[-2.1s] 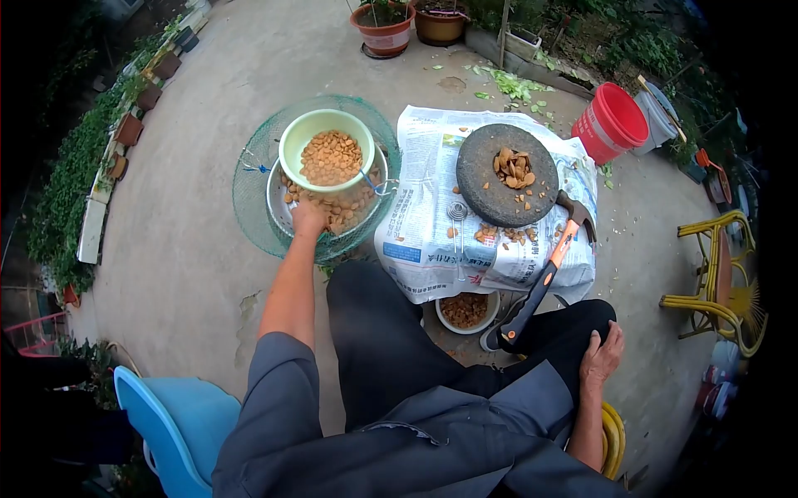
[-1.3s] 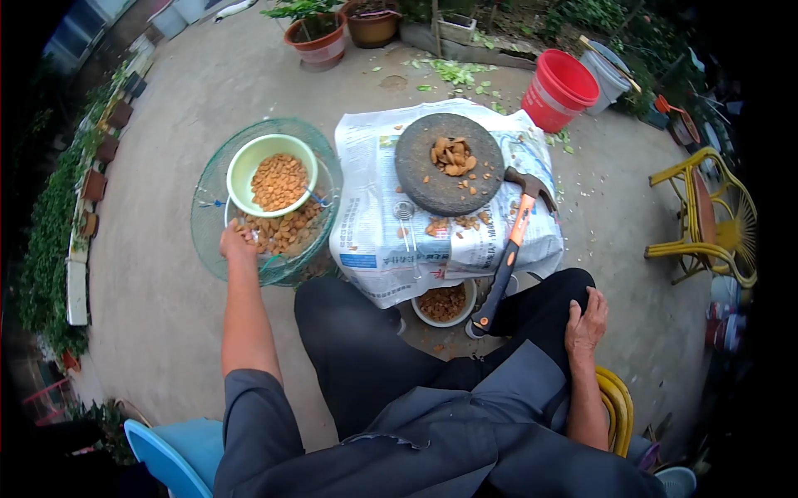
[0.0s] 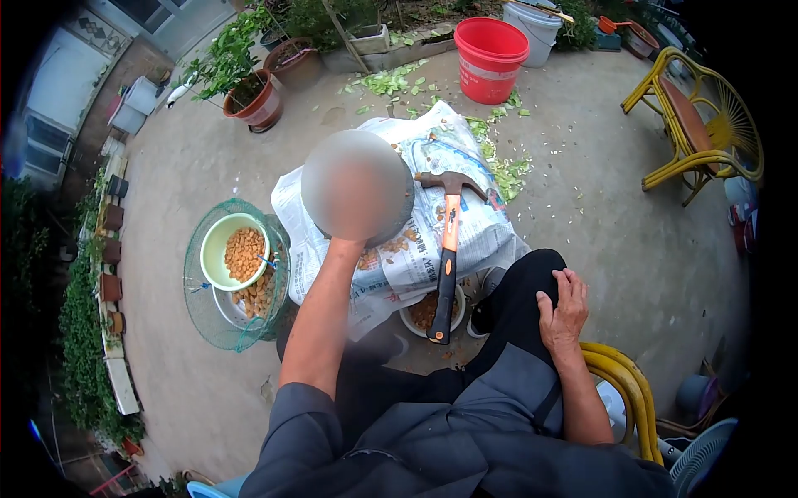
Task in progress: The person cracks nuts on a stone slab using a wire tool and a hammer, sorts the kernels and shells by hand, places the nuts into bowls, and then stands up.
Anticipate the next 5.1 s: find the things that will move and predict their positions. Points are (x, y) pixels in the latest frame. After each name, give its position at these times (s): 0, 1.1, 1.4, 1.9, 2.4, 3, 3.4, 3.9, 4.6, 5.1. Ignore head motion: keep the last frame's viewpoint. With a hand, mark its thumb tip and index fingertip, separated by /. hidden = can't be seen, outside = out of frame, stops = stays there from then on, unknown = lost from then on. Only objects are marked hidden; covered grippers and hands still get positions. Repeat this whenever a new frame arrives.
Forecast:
claw hammer with orange and black handle: (449, 249) (449, 249) (449, 249) (446, 253) (461, 256) (462, 254) (462, 255) (463, 255) (397, 262) (408, 247)
left hand: (375, 191)/(376, 176) (361, 242)/(332, 217) (354, 341)/(341, 329) (340, 302)/(362, 302) (343, 284)/(353, 293) (401, 251)/(411, 247) (372, 267)/(380, 264) (350, 264)/(358, 265) (336, 270)/(331, 274) (334, 286)/(337, 282)
right hand: (544, 293)/(555, 270) (541, 296)/(556, 275) (530, 307)/(533, 295) (448, 300)/(440, 301) (456, 304)/(451, 307) (453, 305)/(450, 307) (453, 309)/(451, 310) (456, 312)/(458, 312) (439, 326)/(449, 316) (424, 325)/(439, 318)

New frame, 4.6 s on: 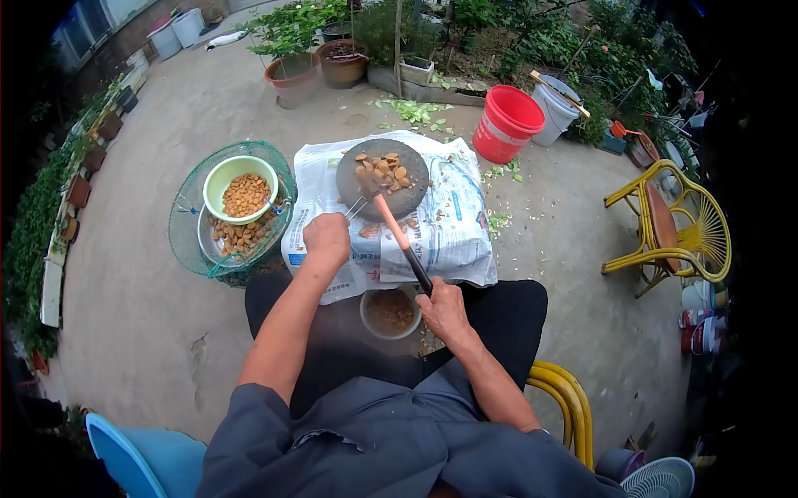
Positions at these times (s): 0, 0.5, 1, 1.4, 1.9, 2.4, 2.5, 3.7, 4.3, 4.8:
claw hammer with orange and black handle: (399, 237) (424, 217) (424, 211) (426, 223) (460, 269) (451, 243) (447, 241) (439, 243) stops
coiled wire tool: (357, 207) (363, 204) (363, 205) (363, 204) (336, 182) (343, 177) (349, 180) stops
left hand: (346, 225)/(338, 228) (342, 237)/(343, 236) (344, 236)/(345, 236) (347, 232)/(346, 234) (340, 206)/(336, 216) (346, 200)/(339, 207) (348, 200)/(342, 205) (299, 320)/(265, 288) (318, 362)/(283, 338) (90, 194)/(83, 212)
right hand: (423, 296)/(431, 291) (424, 276)/(436, 275) (429, 279)/(440, 275) (432, 285)/(442, 280) (455, 329)/(460, 331) (433, 282)/(434, 285) (429, 278)/(428, 282) (551, 386)/(562, 377) (567, 368)/(564, 368) (581, 366)/(579, 370)

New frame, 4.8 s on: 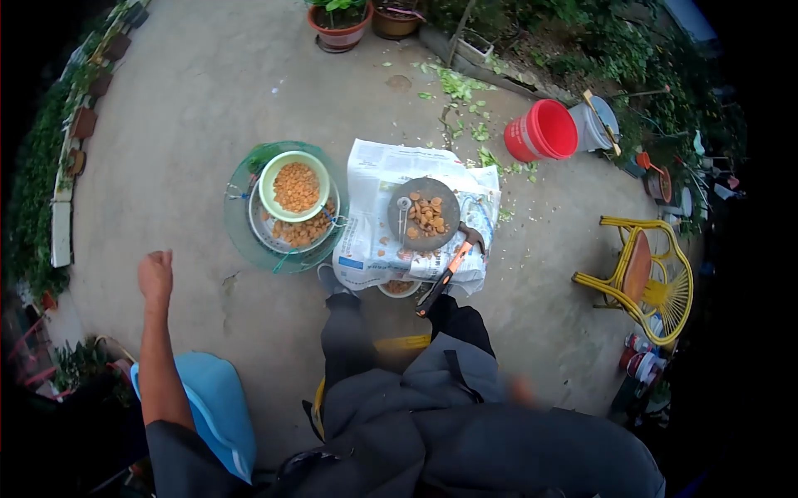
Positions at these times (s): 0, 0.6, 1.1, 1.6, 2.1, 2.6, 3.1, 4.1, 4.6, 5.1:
left hand: (168, 252)/(164, 266) (305, 402)/(314, 406) (320, 355)/(327, 347) (431, 495)/(450, 436) (299, 322)/(309, 318) (290, 300)/(289, 299) (316, 314)/(312, 309) (320, 394)/(312, 389) outside outside
right hand: (505, 380)/(504, 381) (448, 349)/(446, 335) (426, 378)/(424, 372) (475, 398)/(460, 381) (360, 361)/(362, 351) (335, 387)/(335, 381) (237, 405)/(238, 405) (197, 420)/(196, 417) outside outside

